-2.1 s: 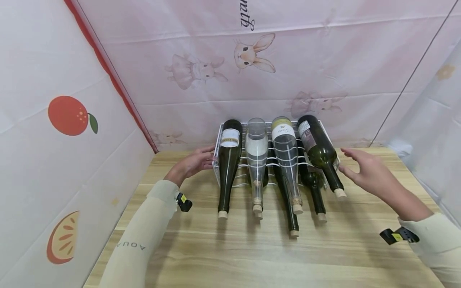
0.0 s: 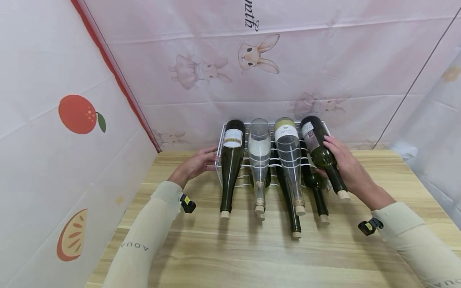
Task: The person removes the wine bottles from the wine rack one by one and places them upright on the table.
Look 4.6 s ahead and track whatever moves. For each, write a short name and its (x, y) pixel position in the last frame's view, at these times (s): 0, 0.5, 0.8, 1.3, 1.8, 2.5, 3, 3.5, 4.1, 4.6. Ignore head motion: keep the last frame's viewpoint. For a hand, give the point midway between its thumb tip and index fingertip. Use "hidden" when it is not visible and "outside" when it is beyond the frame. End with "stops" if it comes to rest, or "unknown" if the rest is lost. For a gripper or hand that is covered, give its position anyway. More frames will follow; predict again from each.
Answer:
dark green wine bottle with purple-grey label: (321, 149) (323, 148) (323, 148) (325, 149) (328, 146) (331, 141) (330, 138) (331, 136) (328, 135) (327, 133)
left hand: (215, 152) (216, 152) (215, 152) (216, 152) (216, 153) (215, 155) (212, 151) (210, 143) (220, 140) (228, 139)
right hand: (319, 156) (322, 155) (322, 155) (324, 153) (327, 150) (328, 144) (327, 138) (327, 135) (324, 136) (322, 134)

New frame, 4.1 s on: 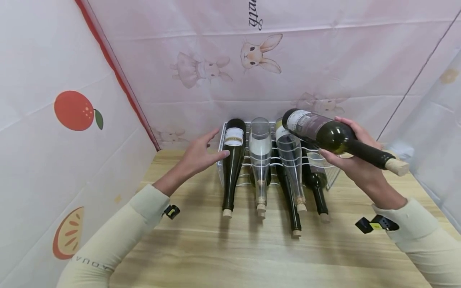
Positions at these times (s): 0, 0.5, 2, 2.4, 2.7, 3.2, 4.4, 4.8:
dark green wine bottle with purple-grey label: (330, 134) (329, 133) (310, 139) (302, 142) (299, 144) (297, 146) (286, 144) (279, 135)
left hand: (221, 139) (230, 137) (271, 149) (277, 150) (281, 151) (284, 150) (274, 145) (270, 138)
right hand: (326, 136) (324, 134) (304, 137) (295, 140) (294, 141) (291, 142) (283, 143) (288, 145)

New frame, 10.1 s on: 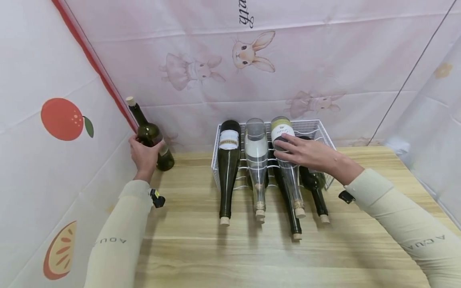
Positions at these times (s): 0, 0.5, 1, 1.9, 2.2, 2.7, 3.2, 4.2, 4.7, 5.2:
clear wine bottle with yellow and white label: (287, 156) (287, 156) (288, 155) (290, 150) (290, 149) (294, 149) (298, 146) (308, 137) (310, 131) (311, 127)
left hand: (148, 137) (148, 137) (148, 135) (145, 132) (149, 131) (157, 130) (177, 128) (210, 130) (221, 130) (234, 132)
right hand: (287, 156) (286, 155) (287, 151) (289, 146) (286, 145) (291, 144) (290, 142) (291, 135) (292, 131) (292, 128)

